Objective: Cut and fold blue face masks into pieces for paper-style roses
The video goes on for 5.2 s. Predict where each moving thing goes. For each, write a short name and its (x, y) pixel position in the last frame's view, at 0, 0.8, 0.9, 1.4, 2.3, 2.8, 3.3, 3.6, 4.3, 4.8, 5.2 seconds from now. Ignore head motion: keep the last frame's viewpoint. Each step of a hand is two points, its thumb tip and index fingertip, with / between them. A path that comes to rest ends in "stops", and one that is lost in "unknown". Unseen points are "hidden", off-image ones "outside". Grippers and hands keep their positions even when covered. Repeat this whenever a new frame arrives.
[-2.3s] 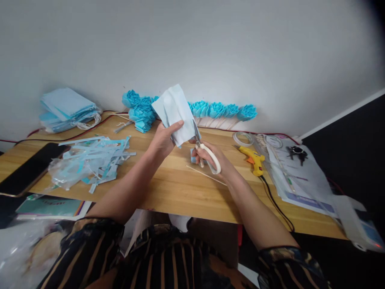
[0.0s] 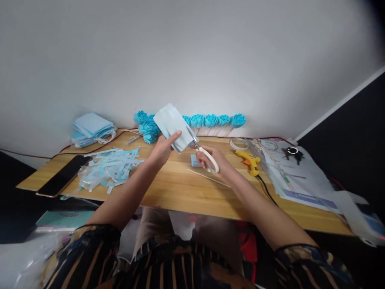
pleated blue and white face mask: (173, 127) (182, 132) (181, 134) (181, 136) (181, 138) (181, 138) (179, 136) (184, 141) (186, 142) (186, 142) (181, 141)
left hand: (182, 132)/(181, 130) (190, 138)/(188, 138) (190, 140)/(188, 139) (190, 142)/(188, 143) (188, 140)/(185, 141) (188, 140)/(186, 141) (186, 138)/(185, 139) (189, 142)/(187, 144) (192, 145)/(190, 145) (192, 145)/(190, 145) (181, 135)/(182, 132)

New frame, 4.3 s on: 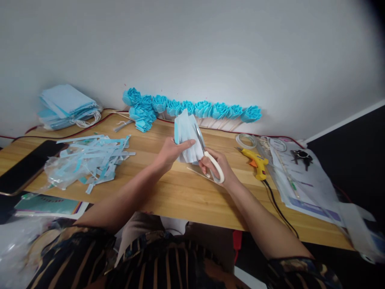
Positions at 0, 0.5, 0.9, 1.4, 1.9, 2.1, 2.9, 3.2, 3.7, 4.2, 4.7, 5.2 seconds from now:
pleated blue and white face mask: (188, 136) (188, 136) (182, 134) (185, 139) (187, 143) (187, 144) (187, 144) (186, 143) (186, 147) (188, 149) stops
left hand: (197, 141)/(192, 140) (197, 141)/(192, 139) (184, 127)/(184, 122) (191, 135)/(187, 130) (192, 136)/(189, 135) (192, 136)/(189, 135) (192, 135)/(188, 135) (190, 132)/(188, 132) (191, 134)/(188, 137) stops
right hand: (200, 156)/(202, 162) (198, 157)/(201, 162) (196, 158)/(202, 163) (196, 159)/(196, 161) (198, 160)/(196, 159) (198, 158)/(197, 159) (196, 159)/(195, 159) (193, 162)/(199, 164) (196, 161)/(197, 162) (196, 160)/(199, 163) (195, 161)/(196, 161) (194, 162)/(194, 159)

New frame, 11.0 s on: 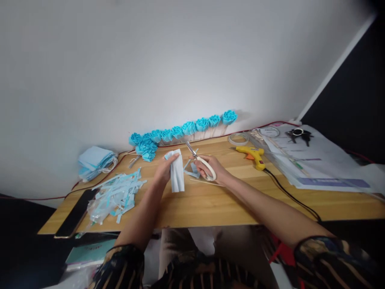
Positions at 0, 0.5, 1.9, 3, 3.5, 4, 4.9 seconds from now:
white-handled scissors: (201, 162) (205, 165) (220, 145) (215, 150) (221, 149) (237, 163) (237, 163)
left hand: (179, 153)/(176, 155) (185, 145)/(185, 136) (196, 145)/(192, 145) (127, 187)/(125, 175) (148, 172)/(151, 159) (187, 162)/(189, 162) (198, 176)/(204, 176)
right hand: (190, 162)/(188, 159) (204, 155)/(193, 163) (221, 133)/(208, 140) (214, 140)/(205, 144) (217, 152)/(216, 143) (216, 159)/(213, 157) (206, 158)/(203, 158)

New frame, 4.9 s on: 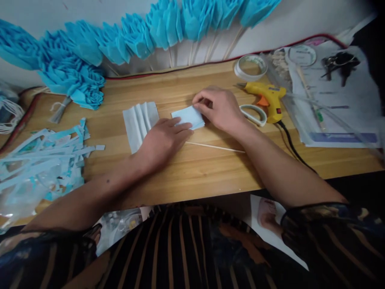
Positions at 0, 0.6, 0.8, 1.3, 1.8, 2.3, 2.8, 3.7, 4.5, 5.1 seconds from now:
pleated blue and white face mask: (141, 124) (141, 124) (141, 124) (141, 124) (141, 124) (141, 124) (146, 132) (161, 117) (168, 88) (167, 92)
left hand: (184, 137)/(191, 134) (187, 136)/(190, 135) (181, 129)/(191, 121) (185, 139)/(192, 133) (186, 142)/(189, 135) (183, 140)/(184, 140) (145, 103)/(144, 102) (145, 88)/(137, 60) (146, 90)/(152, 102) (146, 90)/(153, 86)
right hand: (196, 104)/(192, 104) (204, 122)/(201, 122) (203, 123)/(202, 122) (200, 113)/(197, 115) (198, 123)/(191, 119) (200, 125)/(192, 117) (200, 126)/(191, 114) (167, 107)/(171, 112) (192, 81)/(190, 83) (190, 85)/(188, 78)

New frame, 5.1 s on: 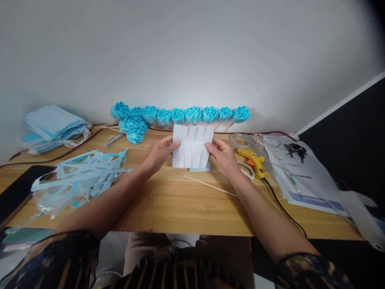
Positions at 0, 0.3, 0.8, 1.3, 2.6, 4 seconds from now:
pleated blue and white face mask: (192, 146) (193, 153) (191, 153) (189, 151) (185, 152) (191, 144)
left hand: (183, 143)/(184, 141) (181, 146)/(182, 145) (175, 140)/(180, 146) (180, 145)/(180, 132) (179, 140)/(172, 123) (179, 139)/(176, 134)
right hand: (205, 145)/(204, 141) (207, 146)/(205, 145) (207, 145)/(202, 147) (201, 150)/(201, 137) (193, 161)/(196, 164) (206, 145)/(203, 141)

